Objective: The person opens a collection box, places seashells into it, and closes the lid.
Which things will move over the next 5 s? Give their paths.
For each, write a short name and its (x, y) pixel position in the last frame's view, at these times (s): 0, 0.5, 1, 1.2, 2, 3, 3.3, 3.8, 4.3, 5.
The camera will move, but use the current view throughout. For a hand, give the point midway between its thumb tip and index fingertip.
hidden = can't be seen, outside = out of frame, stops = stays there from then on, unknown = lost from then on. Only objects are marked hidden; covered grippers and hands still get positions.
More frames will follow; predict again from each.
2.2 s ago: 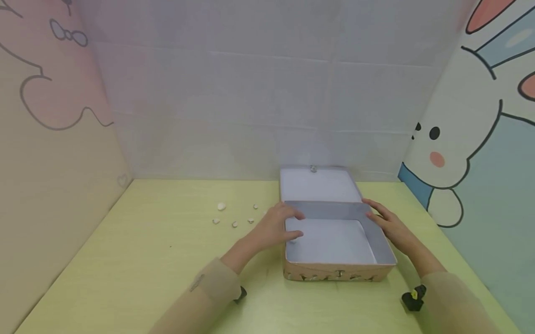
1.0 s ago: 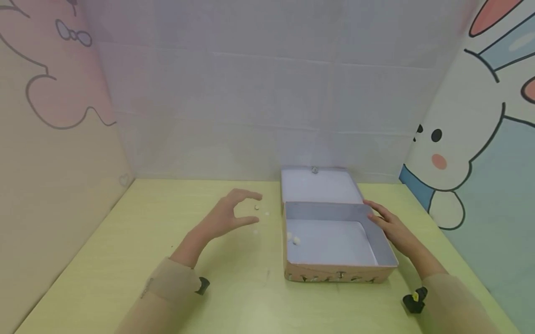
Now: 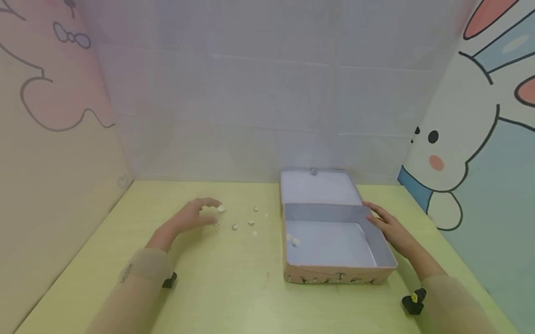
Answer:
small white seashell with dark rim: (217, 223) (217, 223) (216, 224) (216, 223) (223, 219) (243, 218) (252, 214) (271, 215) (288, 222) (305, 234)
left hand: (218, 213) (216, 221) (216, 225) (216, 225) (223, 220) (244, 219) (253, 215) (272, 216) (289, 224) (307, 235)

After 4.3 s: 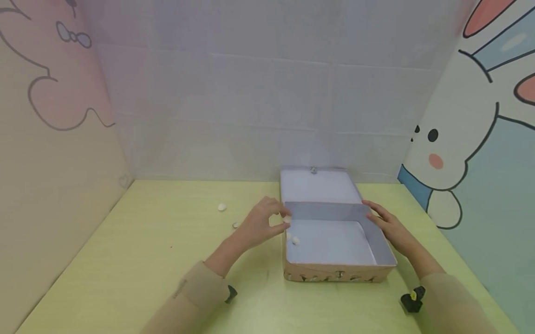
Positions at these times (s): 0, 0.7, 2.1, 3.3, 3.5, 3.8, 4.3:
small white seashell with dark rim: (288, 219) (305, 231) (289, 250) stops
left hand: (289, 221) (306, 233) (292, 229) (238, 200) (230, 198) (223, 198) (219, 204)

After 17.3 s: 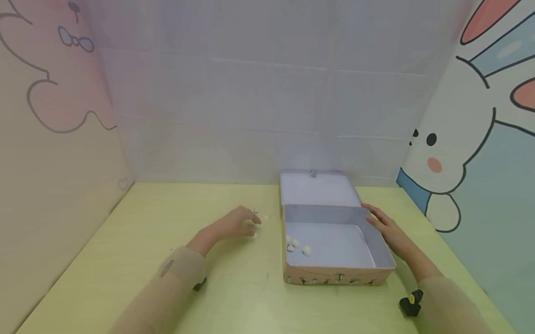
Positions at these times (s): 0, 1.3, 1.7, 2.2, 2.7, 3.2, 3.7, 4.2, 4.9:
tiny pale seashell: hidden (254, 235) (254, 233) (259, 228) (273, 228) (292, 235) (296, 266) stops
left hand: (256, 229) (254, 237) (253, 234) (257, 230) (272, 230) (292, 237) (302, 242) (286, 224) (256, 216)

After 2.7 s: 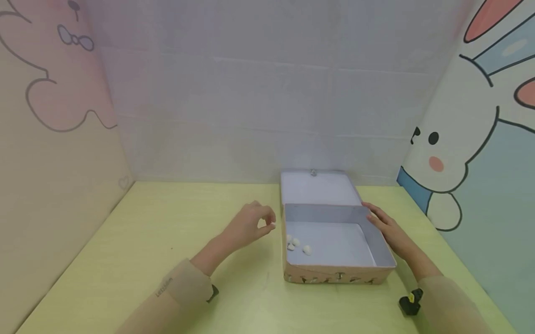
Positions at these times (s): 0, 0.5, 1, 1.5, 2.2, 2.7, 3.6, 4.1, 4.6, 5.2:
tiny pale seashell: (273, 224) (293, 231) (296, 262) stops
small white seashell: (251, 222) (251, 222) (251, 222) (251, 222) (251, 222) (251, 222) (251, 223) (251, 216) (258, 215) (282, 222)
left hand: (272, 225) (293, 233) (303, 238) (287, 220) (256, 211) (252, 222) (252, 225) (252, 217) (259, 215) (283, 222)

